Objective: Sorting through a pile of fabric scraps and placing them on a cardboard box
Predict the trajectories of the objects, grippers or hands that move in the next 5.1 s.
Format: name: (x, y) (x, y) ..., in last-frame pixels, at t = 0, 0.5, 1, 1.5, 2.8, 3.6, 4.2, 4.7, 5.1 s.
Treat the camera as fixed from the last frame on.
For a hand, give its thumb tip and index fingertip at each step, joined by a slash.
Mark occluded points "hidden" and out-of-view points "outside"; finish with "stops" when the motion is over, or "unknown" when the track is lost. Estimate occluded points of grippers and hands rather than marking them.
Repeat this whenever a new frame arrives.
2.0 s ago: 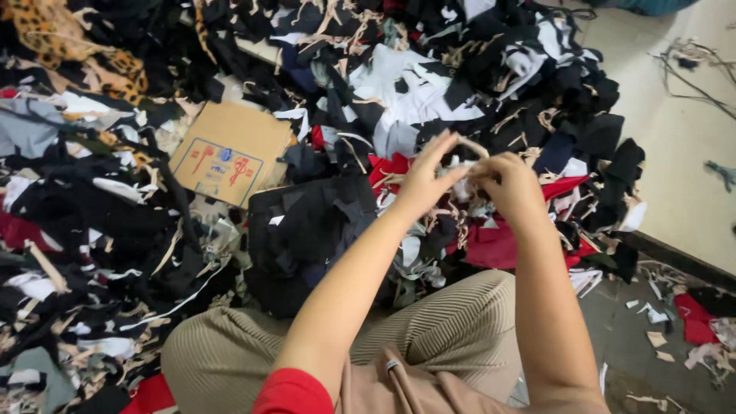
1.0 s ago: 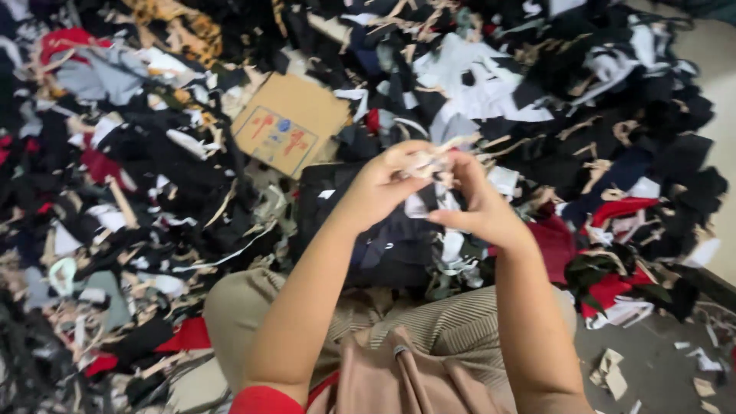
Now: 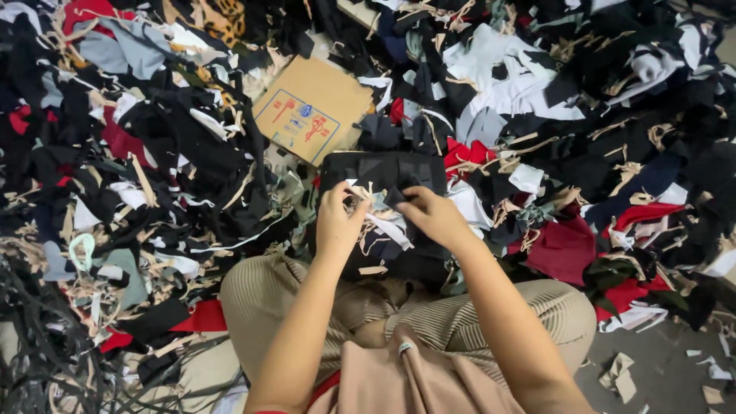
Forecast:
left hand: (367, 203)/(346, 185) (361, 204)/(370, 196) (362, 230)/(370, 230) (362, 219)/(366, 211) (369, 253)/(377, 243) (412, 209)/(418, 194) (392, 210)/(395, 187) (459, 192)/(462, 191) (478, 211)/(477, 212)
right hand: (401, 207)/(405, 194) (406, 209)/(400, 182) (379, 264)/(382, 260) (395, 230)/(396, 197) (416, 244)/(396, 241) (423, 195)/(417, 179) (512, 207)/(527, 203) (497, 205)/(504, 199) (504, 203)/(504, 201)

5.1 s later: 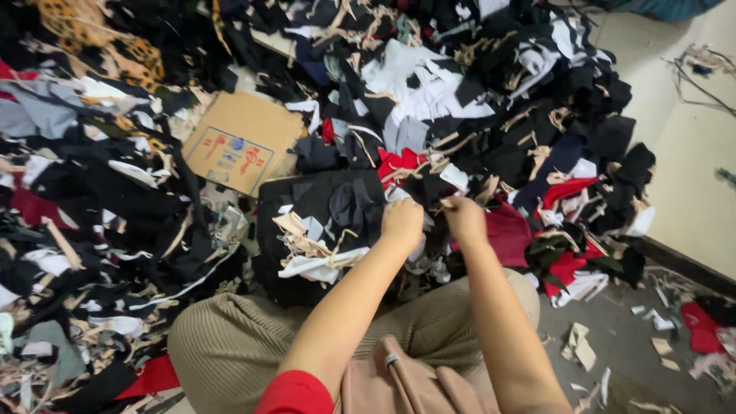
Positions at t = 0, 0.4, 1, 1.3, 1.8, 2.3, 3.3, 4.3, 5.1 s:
bunch of dark gray and green scraps: hidden (475, 184) (435, 169) (346, 169) (311, 208) (305, 215) (302, 211) (290, 196) (306, 200)
left hand: (418, 215)/(417, 216) (478, 208)/(477, 150) (447, 159)/(435, 160) (345, 161)/(340, 151) (291, 205)/(280, 187) (301, 208)/(301, 202) (321, 195)/(323, 189) (282, 209)/(275, 203) (346, 230)/(331, 194)
right hand: (441, 203)/(442, 201) (470, 181)/(463, 166) (406, 216)/(419, 207) (399, 180)/(392, 166) (358, 202)/(354, 185) (330, 207)/(336, 185) (309, 242)/(299, 156) (325, 204)/(328, 181) (370, 224)/(377, 211)

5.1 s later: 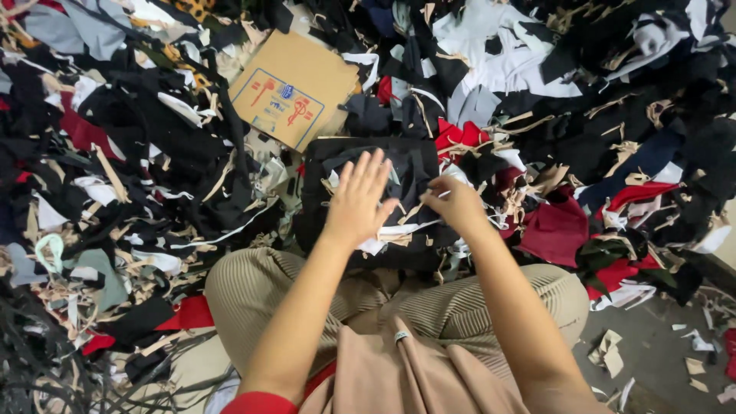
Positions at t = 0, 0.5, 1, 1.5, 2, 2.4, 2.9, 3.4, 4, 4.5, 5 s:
white scrap with beige strips: hidden hidden hidden hidden hidden hidden hidden hidden (630, 121) (379, 207) (359, 186)
left hand: (401, 201)/(390, 161) (407, 219)/(407, 182) (415, 239)/(403, 180) (414, 236)/(405, 176) (420, 248)/(424, 209) (446, 205)/(453, 193) (474, 191)/(475, 183) (490, 223)/(489, 218) (501, 150)/(511, 135) (322, 127)/(327, 115) (359, 176)/(346, 169)
right hand: (420, 197)/(428, 185) (429, 221)/(433, 213) (442, 243)/(440, 225) (416, 212)/(421, 195) (433, 191)/(420, 186) (459, 211)/(462, 203) (472, 200)/(471, 173) (482, 188)/(521, 157) (603, 147)/(615, 127) (404, 204)/(402, 182) (397, 169)/(401, 165)

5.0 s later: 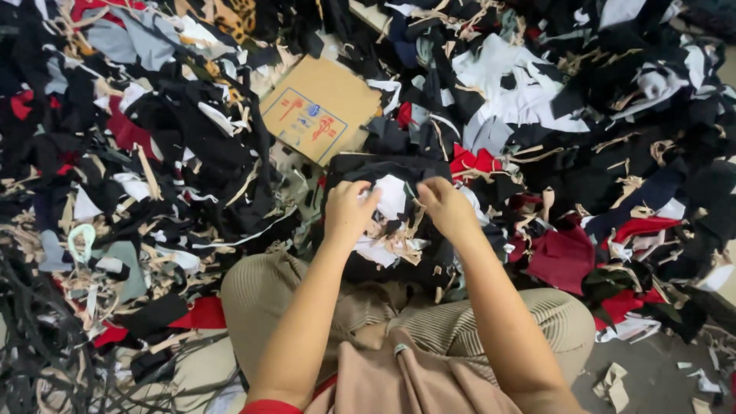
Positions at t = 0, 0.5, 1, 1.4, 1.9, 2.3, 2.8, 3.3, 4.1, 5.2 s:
small black fabric scrap: hidden hidden hidden hidden hidden hidden (511, 188) (569, 157) (412, 187) (415, 201)
left hand: (380, 193)/(368, 186) (386, 200)/(376, 192) (377, 206)/(373, 206) (377, 216)/(373, 195) (390, 217)/(383, 187) (368, 202)/(362, 176) (439, 171)/(439, 155) (550, 168)/(550, 163) (404, 181)/(409, 166) (489, 170)/(495, 165)
right hand: (417, 189)/(420, 186) (409, 203)/(412, 193) (404, 208)/(416, 191) (415, 205)/(411, 197) (381, 216)/(395, 189) (373, 202)/(377, 174) (505, 187)/(527, 180) (587, 163)/(604, 133) (420, 185)/(417, 168) (540, 190)/(546, 174)

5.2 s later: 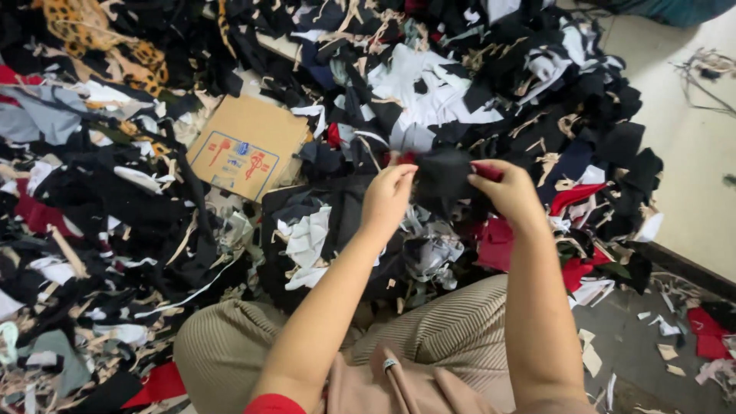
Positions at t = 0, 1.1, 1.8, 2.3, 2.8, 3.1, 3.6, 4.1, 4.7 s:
wide black fabric piece: (443, 181) (379, 220) (283, 224) (295, 221) stops
maroon fabric piece: hidden hidden (416, 196) (416, 196) (446, 192) (454, 189) (354, 249) (322, 270) (324, 273)
left hand: (411, 174)/(416, 168) (375, 184)/(378, 166) (310, 216)/(296, 196) (313, 220)/(294, 198) (417, 212)/(415, 188) (450, 215)/(424, 171) (374, 240)/(383, 218) (305, 269)/(303, 249) (323, 251)/(309, 222)
right hand: (465, 182)/(469, 165) (404, 197)/(409, 187) (323, 213)/(312, 197) (350, 198)/(347, 180) (461, 179)/(468, 180) (490, 172)/(487, 175) (373, 197)/(352, 192) (355, 251)/(352, 231) (336, 256)/(335, 227)

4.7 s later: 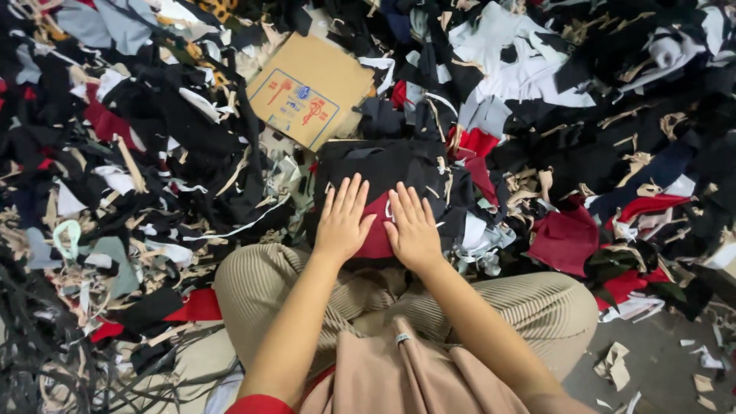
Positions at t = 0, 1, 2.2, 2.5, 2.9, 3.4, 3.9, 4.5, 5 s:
dark gray and white scraps: hidden (573, 201) (469, 214) (457, 170) stops
bright red fabric scrap: (474, 141) (474, 141) (474, 141) (474, 141) (474, 141) (474, 141) (478, 165) (501, 167) (505, 156)
left hand: (375, 214)/(366, 182) (452, 210)/(450, 192) (393, 172)/(400, 154) (385, 194)/(378, 163) (388, 197)/(386, 165) (392, 198)/(385, 162) (421, 212)/(419, 178) (422, 211)/(420, 176) (490, 173)/(500, 154)
right hand: (386, 222)/(391, 192) (537, 201)/(545, 192) (441, 208)/(446, 192) (371, 213)/(395, 173) (389, 188)/(397, 155) (399, 171)/(399, 145) (454, 213)/(459, 188) (487, 253)/(481, 224) (508, 169)/(501, 148)

